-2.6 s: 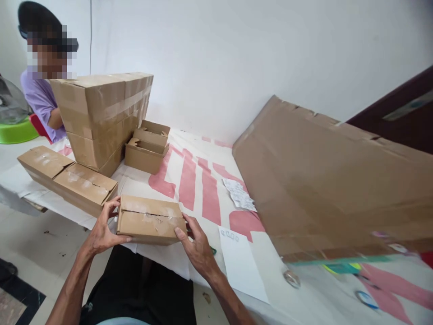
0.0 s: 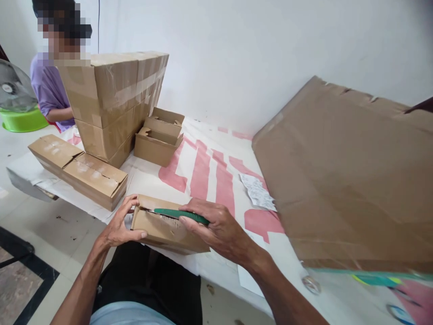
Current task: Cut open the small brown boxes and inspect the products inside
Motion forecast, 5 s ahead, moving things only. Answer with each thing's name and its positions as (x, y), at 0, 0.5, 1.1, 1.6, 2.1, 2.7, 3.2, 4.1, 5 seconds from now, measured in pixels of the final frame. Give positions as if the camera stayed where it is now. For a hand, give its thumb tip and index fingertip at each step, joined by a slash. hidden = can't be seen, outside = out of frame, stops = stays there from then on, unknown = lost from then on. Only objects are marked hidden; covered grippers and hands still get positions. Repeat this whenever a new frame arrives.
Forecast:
small brown cardboard box: (166, 227) (168, 223) (170, 218) (169, 217) stops
green utility knife: (180, 215) (187, 213) (259, 229) (223, 215) (220, 214) (229, 216) (213, 232) hidden hidden
left hand: (146, 235)/(144, 204) (145, 231)/(141, 203) (146, 225)/(142, 199) (146, 225)/(142, 199) (146, 224)/(142, 197) (147, 223)/(142, 197) (147, 225)/(145, 188) (148, 226)/(146, 187) (158, 225)/(154, 201)
right hand: (181, 215)/(175, 216) (189, 214)/(189, 216) (264, 231)/(257, 232) (227, 217)/(218, 218) (224, 214)/(216, 215) (235, 217)/(230, 220) (215, 233)/(211, 227) (195, 213)/(187, 214) (200, 214)/(190, 219)

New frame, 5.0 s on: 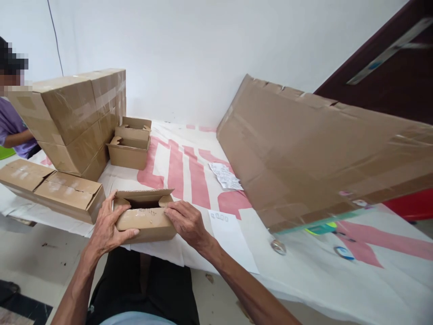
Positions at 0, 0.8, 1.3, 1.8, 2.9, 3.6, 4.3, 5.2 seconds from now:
small brown cardboard box: (144, 218) (150, 214) (147, 216) (144, 217) (143, 222) (150, 223) (153, 225) (151, 221)
red snack packet: hidden hidden hidden hidden (142, 222) (142, 223) (144, 207) (138, 162)
torn cardboard scrap: hidden (200, 207) (292, 237) hidden hidden hidden hidden hidden
right hand: (170, 210)/(164, 218) (210, 200)/(205, 204) (272, 227)/(270, 235) (268, 274)/(278, 289) (155, 225)/(157, 227) (156, 230)/(156, 222) (159, 198)/(157, 202) (155, 162)/(154, 161)

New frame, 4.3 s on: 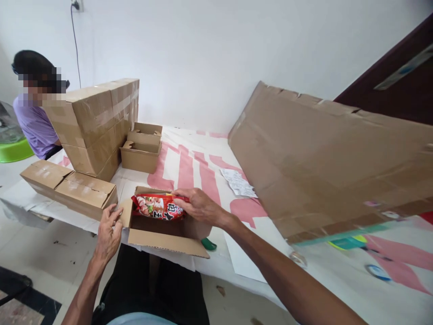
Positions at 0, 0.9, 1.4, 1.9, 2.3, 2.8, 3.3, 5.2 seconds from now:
red snack packet: (158, 207) (152, 163) (151, 175) (153, 173) (156, 148) (163, 136) (157, 172) (140, 161)
left hand: (118, 219)/(124, 209) (144, 168)/(138, 159) (143, 176)/(140, 175) (141, 169)/(140, 166) (145, 155)/(138, 145) (146, 148)/(138, 131) (141, 182)/(137, 174) (144, 169)/(138, 156)
right hand: (173, 199)/(170, 202) (169, 164)/(167, 163) (164, 178)/(168, 181) (165, 174)/(173, 176) (175, 151)/(179, 151) (190, 143)/(193, 143) (166, 175)/(168, 177) (199, 186)/(186, 187)

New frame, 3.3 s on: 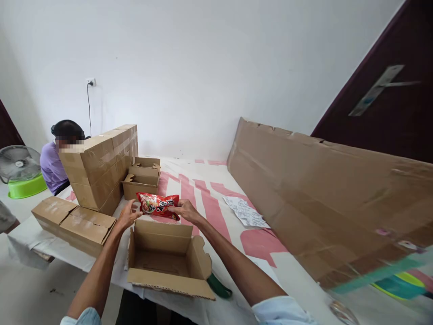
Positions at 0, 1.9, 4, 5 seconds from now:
small brown cardboard box: (166, 259) (166, 259) (166, 259) (144, 194)
red snack packet: (158, 205) (144, 193) (151, 185) hidden
left hand: (143, 215)/(139, 207) (147, 201)/(141, 188) (153, 190)/(147, 182) (149, 219)/(142, 208)
right hand: (165, 208)/(169, 210) (195, 220)/(186, 221) (191, 229)/(185, 220) (164, 182)/(162, 185)

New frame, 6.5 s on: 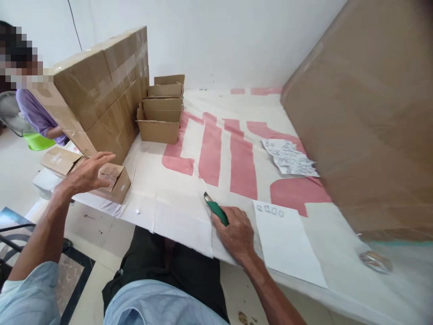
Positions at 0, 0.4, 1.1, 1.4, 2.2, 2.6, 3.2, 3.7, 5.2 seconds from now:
small white sticker: (138, 211) (138, 211) (141, 212) (146, 218) (155, 222) (171, 215) (304, 200) (296, 200) (290, 209)
left hand: (114, 183)/(116, 157) (107, 196)/(108, 178) (125, 215)/(125, 210) (145, 216)/(145, 222) (157, 222)/(153, 227) (174, 219)/(168, 220) (181, 221)/(177, 219) (184, 219)/(179, 215) (174, 225)/(170, 220)
right hand: (215, 214)/(216, 208) (147, 215)/(144, 212) (142, 209)/(140, 216) (147, 215)/(146, 223) (155, 217)/(156, 221) (173, 212)/(173, 214) (303, 203)/(299, 207) (298, 202)/(292, 205) (276, 226)/(276, 219)

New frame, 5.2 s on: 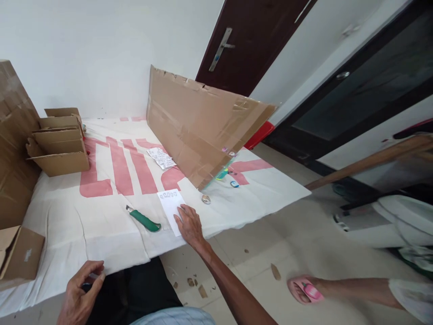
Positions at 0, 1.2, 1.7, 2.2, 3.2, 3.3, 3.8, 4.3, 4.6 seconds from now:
green utility knife: (143, 219) (124, 244) (129, 254) (130, 265) stops
small brown cardboard box: (19, 254) outside (88, 228) (109, 225) (130, 212) (128, 213) stops
left hand: (107, 273)/(105, 268) outside/(15, 235) (98, 243)/(98, 209) (63, 270)/(41, 225) (97, 274)/(73, 228) (96, 275)/(74, 228) (101, 269)/(79, 236) (97, 271)/(77, 244) (91, 275)/(70, 243)
right hand: (175, 214)/(174, 209) (133, 246)/(127, 240) (143, 254)/(133, 247) (138, 244)/(134, 230) (143, 223)/(139, 213) (145, 222)/(139, 213) (146, 219)/(140, 215) (145, 220)/(140, 216) (141, 224)/(137, 216)

